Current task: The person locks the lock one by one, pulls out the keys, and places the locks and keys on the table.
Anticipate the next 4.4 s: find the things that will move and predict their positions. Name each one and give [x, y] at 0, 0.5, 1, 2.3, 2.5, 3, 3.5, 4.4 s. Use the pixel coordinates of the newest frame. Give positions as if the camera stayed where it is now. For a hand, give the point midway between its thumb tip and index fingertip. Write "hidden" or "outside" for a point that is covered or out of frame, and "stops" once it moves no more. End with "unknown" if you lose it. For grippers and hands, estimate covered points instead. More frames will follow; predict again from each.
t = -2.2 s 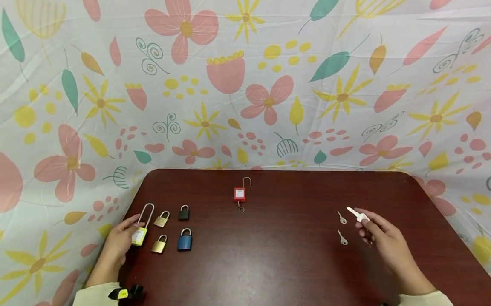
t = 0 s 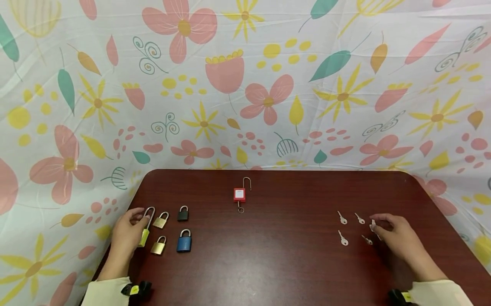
red padlock: [239, 194] [239, 194] [239, 194] [241, 194] [243, 195] [251, 201] [258, 208] [266, 211]
silver key with ring: [239, 206] [239, 206] [239, 206] hidden hidden hidden hidden [263, 225]
left hand: [154, 212] [187, 197] [230, 196] [250, 195] [252, 196] [261, 201] [270, 209] [272, 206]
right hand: [378, 220] [343, 210] [308, 210] [278, 215] [276, 213] [276, 196] [276, 194] [280, 189]

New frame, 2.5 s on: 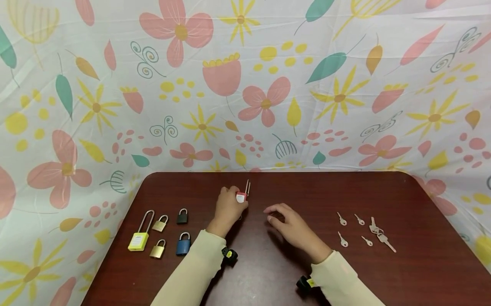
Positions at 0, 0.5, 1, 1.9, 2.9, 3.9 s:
red padlock: [242, 197] [250, 203] [257, 210] [265, 213] [263, 208] [251, 197]
silver key with ring: hidden hidden hidden [262, 226] [263, 222] [256, 209]
left hand: [250, 198] [260, 203] [269, 211] [271, 207] [269, 202] [256, 194]
right hand: [274, 214] [274, 197] [274, 195] [279, 190] [275, 193] [261, 216]

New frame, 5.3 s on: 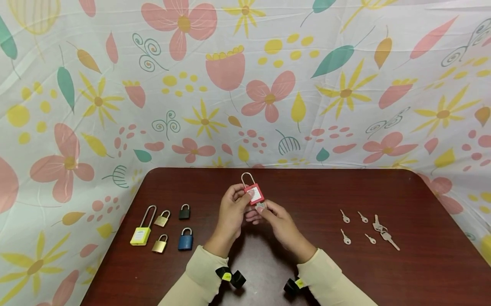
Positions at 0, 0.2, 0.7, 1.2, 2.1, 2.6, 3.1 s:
red padlock: [253, 194] [249, 191] [244, 189] [242, 189] [221, 218] [219, 223] [218, 223]
silver key with ring: [260, 207] [257, 208] [260, 206] [269, 196] [311, 215] [318, 223] [318, 224]
left hand: [258, 189] [254, 187] [248, 184] [245, 184] [227, 211] [224, 218] [223, 218]
right hand: [265, 212] [264, 214] [267, 214] [275, 200] [322, 214] [330, 222] [332, 224]

